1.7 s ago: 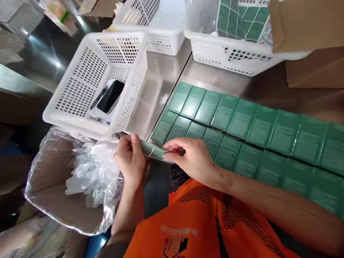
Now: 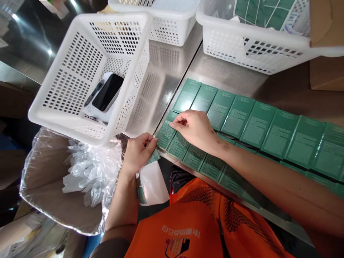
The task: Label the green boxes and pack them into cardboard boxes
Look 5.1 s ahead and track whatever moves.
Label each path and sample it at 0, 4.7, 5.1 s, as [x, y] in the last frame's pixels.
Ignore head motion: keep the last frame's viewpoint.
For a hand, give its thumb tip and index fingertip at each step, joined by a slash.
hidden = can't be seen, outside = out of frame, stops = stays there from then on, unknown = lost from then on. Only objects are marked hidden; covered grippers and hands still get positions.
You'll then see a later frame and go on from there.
label backing sheet: [152, 179] [281, 247] [281, 236]
green label sticker: hidden [250, 215] [267, 221]
left hand: [157, 138]/[152, 147] [276, 202]/[249, 207] [283, 213]/[255, 200]
right hand: [170, 123]/[175, 128] outside [287, 231]/[286, 223]

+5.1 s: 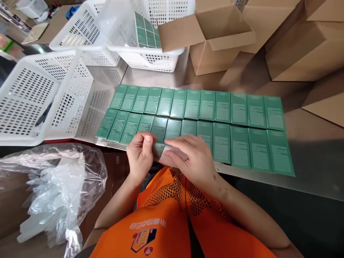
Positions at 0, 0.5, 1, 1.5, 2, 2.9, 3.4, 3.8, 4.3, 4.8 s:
label backing sheet: [163, 153] [159, 149] [146, 184] [154, 183] [156, 182] [148, 183] [164, 152] [169, 153] [169, 164] [168, 156]
green label sticker: [158, 150] [148, 160] [175, 143] [172, 139] [172, 139] [171, 139] [172, 137] stops
green label sticker: hidden hidden hidden hidden hidden hidden hidden [188, 153] [194, 165] [185, 180]
green label sticker: hidden hidden hidden hidden hidden hidden hidden [170, 152] [171, 160] [159, 153]
green label sticker: hidden hidden hidden hidden hidden hidden hidden [155, 148] [150, 151] [147, 143]
left hand: [147, 133]/[154, 141] [148, 143]/[148, 136] [149, 145]/[153, 147] [165, 146]/[159, 155] [165, 147]/[159, 155] [146, 144]/[137, 157] [142, 124]/[141, 127] [154, 150]/[151, 147] [153, 155]/[142, 152] [150, 141]/[143, 139]
right hand: [167, 150]/[164, 145] [160, 166]/[158, 170] [183, 132]/[186, 134] [175, 128]/[179, 132] [176, 128]/[179, 132] [168, 139]/[176, 127] [176, 162]/[178, 153] [184, 162]/[188, 138] [191, 155]/[189, 146] [196, 185]/[191, 192]

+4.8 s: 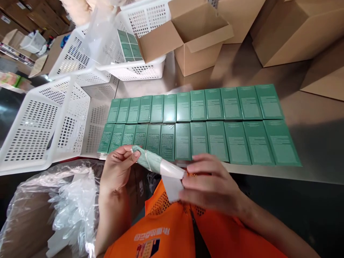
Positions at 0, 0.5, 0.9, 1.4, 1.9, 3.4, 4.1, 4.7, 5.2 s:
label backing sheet: [159, 164] [139, 206] [160, 205] [164, 202] [162, 202] [184, 203] [189, 205] [177, 189] [198, 185]
green label sticker: [173, 188] [189, 143] [184, 144] [183, 143] [182, 144] [187, 140] stops
green label sticker: [153, 161] [141, 196] [163, 196] [166, 193] [164, 191] [202, 144] [200, 145] [201, 145] [201, 141]
green label sticker: [140, 154] [146, 173] [171, 175] [174, 174] [172, 174] [191, 176] [195, 175] [167, 165] [188, 158]
left hand: [142, 152]/[137, 150] [151, 146]/[156, 155] [177, 153]/[173, 163] [177, 153]/[173, 162] [176, 153]/[170, 163] [196, 153]/[189, 164] [195, 153]/[188, 165] [164, 136]/[163, 157] [177, 131]/[176, 151]
right hand: [187, 191]/[182, 199] [193, 130]/[193, 132] [186, 132]/[185, 134] [185, 132]/[185, 136] [184, 135]/[188, 120] [203, 131]/[202, 133] [202, 133]/[200, 132] [200, 164]/[200, 140] [198, 173]/[204, 158]

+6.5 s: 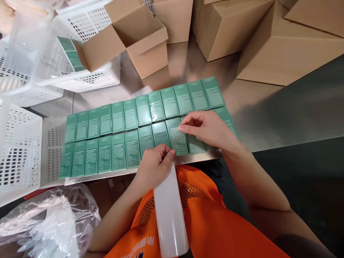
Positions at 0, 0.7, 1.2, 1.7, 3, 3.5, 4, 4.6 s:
label backing sheet: [170, 208] [176, 204] [161, 205] [162, 162] [172, 157] [129, 200] [183, 206] [188, 203]
green label sticker: hidden hidden hidden hidden [194, 158] [229, 152] [200, 138] [197, 139]
green label sticker: hidden hidden hidden hidden [176, 154] [184, 175] [191, 194] [194, 188]
green label sticker: hidden hidden hidden hidden [154, 150] [175, 162] [192, 171] [195, 169]
left hand: [173, 150]/[169, 160] [174, 149]/[171, 159] [163, 145]/[157, 162] [128, 127]/[134, 146] [153, 145]/[151, 149] [133, 134]/[131, 150] [193, 147]/[189, 159] [191, 147]/[188, 158]
right hand: [177, 128]/[181, 129] [176, 128]/[179, 130] [171, 134]/[178, 121] [178, 181]/[185, 150] [200, 146]/[203, 146] [238, 135]/[243, 130] [198, 125]/[199, 126] [196, 126]/[196, 128]

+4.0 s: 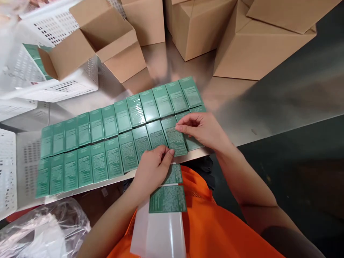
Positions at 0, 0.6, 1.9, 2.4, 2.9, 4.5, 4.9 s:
label backing sheet: [162, 211] [169, 207] [149, 170] [169, 203] [184, 197] [179, 164] [170, 149]
green label sticker: [167, 199] [172, 193] [149, 200] [205, 135] [192, 135] [190, 129] [190, 129]
green label sticker: [172, 174] [177, 170] [138, 151] [180, 169] [189, 164] [172, 148] [155, 183]
left hand: [172, 150]/[169, 162] [172, 149]/[170, 160] [136, 139]/[135, 139] [189, 147]/[186, 152] [190, 145]/[186, 157] [158, 127]/[158, 139] [146, 138]/[145, 134]
right hand: [173, 127]/[176, 128] [175, 127]/[175, 129] [168, 211]/[172, 225] [206, 119]/[204, 116] [189, 121]/[189, 123] [176, 160]/[179, 149] [170, 188]/[165, 197]

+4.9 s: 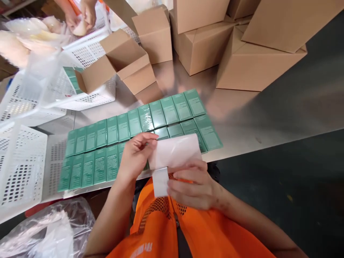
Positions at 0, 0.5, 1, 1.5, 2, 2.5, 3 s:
green label sticker: [161, 182] [189, 161] [216, 140] [217, 136] [212, 136] [211, 137] [207, 132]

